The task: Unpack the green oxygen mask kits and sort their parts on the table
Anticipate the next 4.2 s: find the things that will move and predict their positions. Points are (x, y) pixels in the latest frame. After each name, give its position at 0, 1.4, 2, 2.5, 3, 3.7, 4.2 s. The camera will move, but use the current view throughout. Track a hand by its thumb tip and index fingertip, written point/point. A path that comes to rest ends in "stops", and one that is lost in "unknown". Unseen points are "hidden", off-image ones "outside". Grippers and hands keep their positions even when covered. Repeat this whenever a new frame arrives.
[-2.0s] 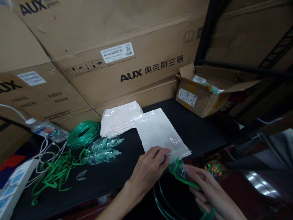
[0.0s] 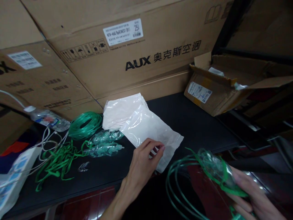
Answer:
white and clear packaging pouch: (150, 133) (155, 133) (159, 131) (168, 131) (180, 132) (180, 136) (182, 136)
green oxygen mask with coiled tubing and strap: hidden (172, 152) (171, 150) (169, 135) (172, 133) (176, 130) (179, 130)
left hand: (162, 148)/(165, 148) (178, 156)/(181, 155) (181, 153)/(183, 153) (192, 160)/(194, 158) (202, 170)/(203, 164) (169, 157)/(170, 163) (173, 160)/(172, 166)

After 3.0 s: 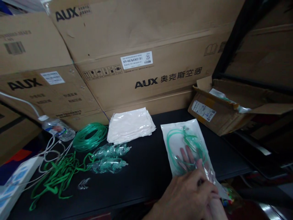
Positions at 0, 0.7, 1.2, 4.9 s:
white and clear packaging pouch: (189, 153) (189, 157) (191, 158) (172, 129)
green oxygen mask with coiled tubing and strap: (181, 154) (186, 152) (190, 153) (169, 126)
left hand: (215, 200)/(216, 192) (177, 179)/(178, 187) (181, 183)/(180, 191) (125, 184)/(130, 185)

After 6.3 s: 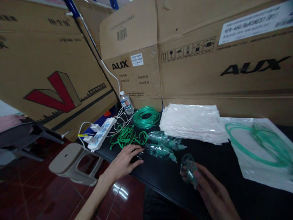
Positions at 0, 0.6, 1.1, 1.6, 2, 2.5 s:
translucent green oxygen mask: (190, 170) (186, 172) (188, 170) (197, 183) (218, 193) (222, 187)
small metal nose clip: hidden hidden (139, 156) (176, 179) (188, 176) (185, 176)
left hand: (142, 161)/(145, 150) (140, 160)/(145, 152) (141, 156)/(143, 156) (180, 175)/(178, 176) (193, 178)/(188, 174) (180, 185)/(181, 172)
right hand: (196, 172)/(187, 164) (194, 172)/(185, 164) (195, 170)/(184, 162) (198, 189)/(190, 172) (215, 197)/(209, 179) (218, 193)/(211, 175)

